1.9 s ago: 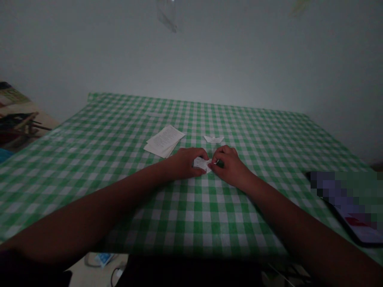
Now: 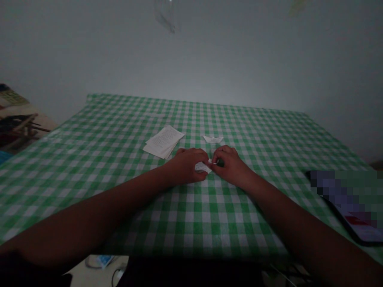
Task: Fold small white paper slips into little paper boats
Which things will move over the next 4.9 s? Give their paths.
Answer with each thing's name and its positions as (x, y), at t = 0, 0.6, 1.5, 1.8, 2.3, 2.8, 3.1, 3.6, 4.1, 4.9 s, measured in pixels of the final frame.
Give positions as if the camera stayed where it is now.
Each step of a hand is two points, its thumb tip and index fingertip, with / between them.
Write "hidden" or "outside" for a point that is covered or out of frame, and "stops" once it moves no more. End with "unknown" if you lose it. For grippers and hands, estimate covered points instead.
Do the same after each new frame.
left hand: (205, 175)/(209, 167) (205, 176)/(208, 166) (203, 168)/(207, 162) (203, 168)/(207, 162) (203, 168)/(207, 162) (203, 168)/(207, 162) (204, 172)/(208, 162) (198, 171)/(207, 165) stops
right hand: (209, 165)/(214, 165) (222, 159)/(225, 152) (211, 165)/(214, 167) (209, 168)/(214, 168) (207, 169)/(216, 170) (213, 163)/(220, 165) (220, 156)/(224, 159) (214, 170)/(206, 168) (223, 171)/(206, 164) (219, 173)/(208, 165)

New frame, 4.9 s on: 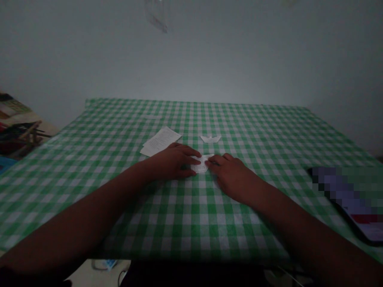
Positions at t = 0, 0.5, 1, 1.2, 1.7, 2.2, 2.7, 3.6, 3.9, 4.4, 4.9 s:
right hand: (217, 173)/(206, 165) (216, 173)/(208, 171) (217, 173)/(207, 169) (216, 174)/(206, 168) (217, 173)/(205, 164) (218, 172)/(205, 163) (222, 170)/(209, 163) (219, 170)/(206, 168) (227, 163)/(216, 159) (215, 172)/(204, 172) (217, 175)/(204, 179)

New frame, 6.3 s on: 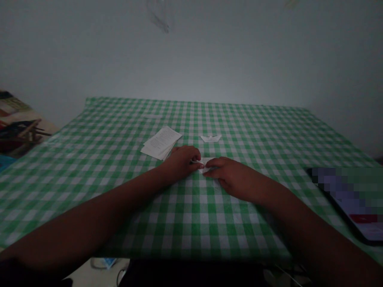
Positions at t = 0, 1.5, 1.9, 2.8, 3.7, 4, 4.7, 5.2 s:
left hand: (202, 166)/(199, 162) (201, 171)/(198, 171) (202, 171)/(198, 172) (202, 170)/(200, 172) (195, 162)/(196, 163) (188, 160)/(196, 162) (196, 176)/(204, 171) (191, 168)/(203, 170)
right hand: (216, 177)/(203, 181) (216, 171)/(204, 170) (219, 169)/(205, 169) (217, 173)/(201, 173) (216, 178)/(201, 177) (216, 179)/(200, 175) (219, 170)/(210, 168) (216, 166)/(206, 166)

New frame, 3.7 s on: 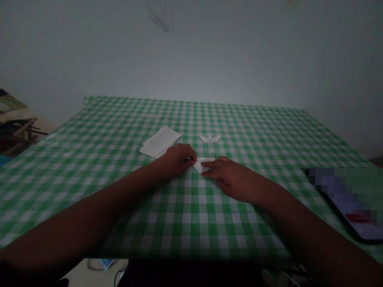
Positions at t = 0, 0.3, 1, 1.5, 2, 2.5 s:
left hand: (194, 162)/(195, 163) (187, 160)/(195, 162) (195, 176)/(203, 171) (190, 168)/(202, 170) (197, 182)/(204, 175) (197, 174)/(203, 175)
right hand: (216, 178)/(200, 177) (215, 179)/(200, 175) (218, 170)/(209, 168) (216, 166)/(205, 166) (207, 181)/(204, 176) (207, 174)/(206, 176)

